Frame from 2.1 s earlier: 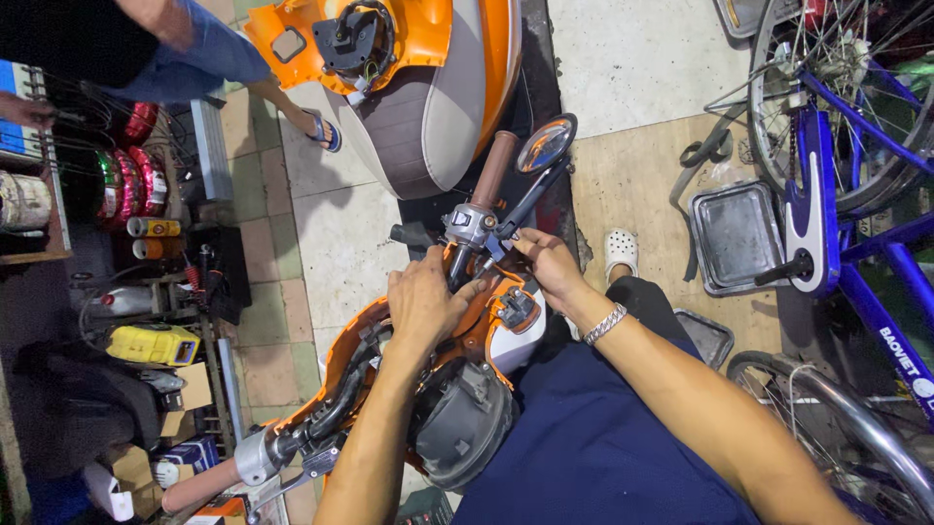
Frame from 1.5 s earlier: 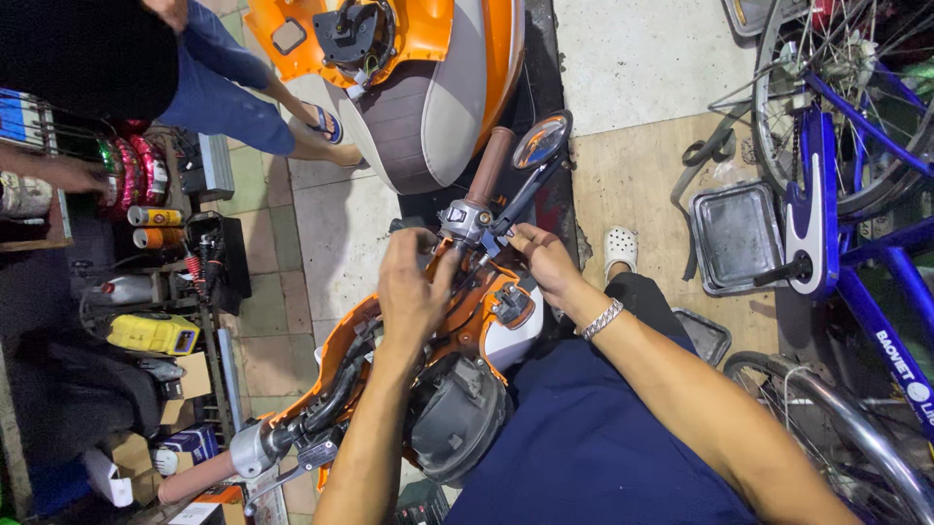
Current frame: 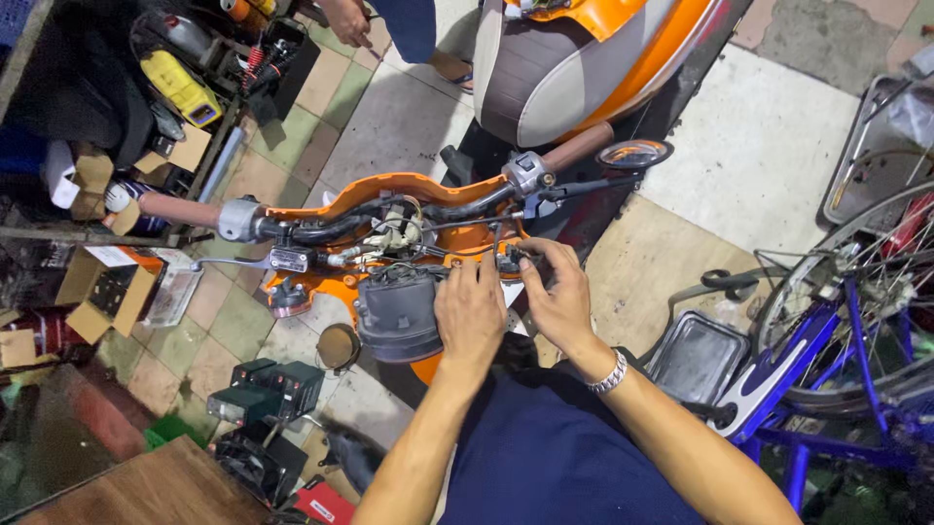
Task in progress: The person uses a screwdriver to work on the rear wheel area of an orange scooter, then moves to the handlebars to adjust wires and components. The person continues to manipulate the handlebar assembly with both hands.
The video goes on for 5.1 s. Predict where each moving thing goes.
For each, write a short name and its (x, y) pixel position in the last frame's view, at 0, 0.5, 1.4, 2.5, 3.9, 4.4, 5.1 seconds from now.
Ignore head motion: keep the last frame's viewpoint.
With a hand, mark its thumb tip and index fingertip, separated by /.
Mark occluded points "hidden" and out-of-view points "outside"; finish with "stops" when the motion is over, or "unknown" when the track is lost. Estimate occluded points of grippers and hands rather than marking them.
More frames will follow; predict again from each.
left hand: (498, 277)/(490, 255) (521, 320)/(492, 274) (488, 261)/(484, 263) (474, 254)/(463, 244) (499, 232)/(501, 216) (501, 236)/(499, 216) (698, 314)/(685, 299)
right hand: (524, 261)/(523, 243) (480, 272)/(475, 265) (494, 257)/(482, 235) (532, 237)/(532, 227) (541, 223)/(536, 224) (537, 224)/(528, 228) (717, 262)/(699, 261)

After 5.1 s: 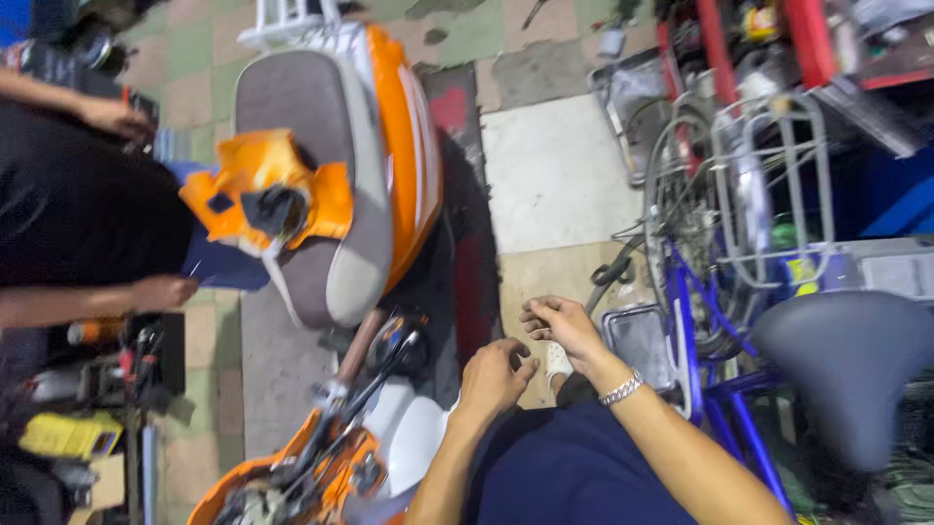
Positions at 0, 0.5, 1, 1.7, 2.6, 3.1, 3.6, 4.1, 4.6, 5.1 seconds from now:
red and black cordless drill: hidden hidden hidden hidden hidden (327, 386) (464, 349) (493, 425) (439, 321) (467, 308)
left hand: (535, 365)/(523, 356) (615, 230)/(600, 222) (573, 135)/(561, 135) (478, 167)/(471, 184) (401, 297)/(407, 303) (424, 331)/(427, 335) (424, 341)/(446, 355) (484, 428)/(454, 463) (392, 444)/(358, 438) (408, 370)/(407, 366)
right hand: (533, 304)/(524, 309) (609, 246)/(593, 245) (623, 101)/(612, 108) (436, 124)/(438, 135) (363, 328)/(362, 321) (337, 371)/(344, 356) (439, 292)/(443, 293) (472, 388)/(438, 420) (447, 341)/(421, 351) (480, 335)/(470, 326)

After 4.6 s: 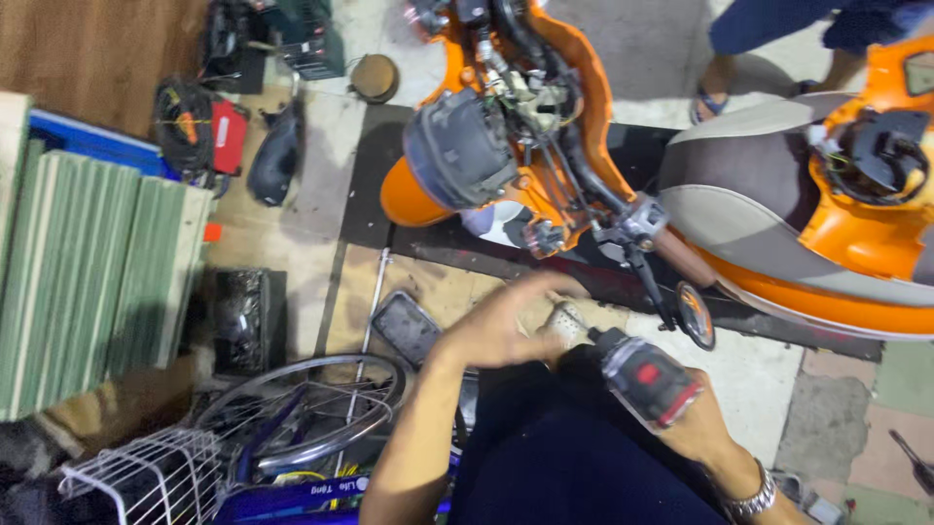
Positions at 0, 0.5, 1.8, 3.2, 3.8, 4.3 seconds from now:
red and black cordless drill: (644, 378) (655, 430) (827, 407) hidden hidden hidden
left hand: (559, 343)/(573, 299) (602, 325)/(599, 309) (778, 466)/(789, 421) outside outside outside
right hand: (630, 402)/(626, 362) (622, 436)/(634, 424) (797, 458)/(811, 440) outside outside outside

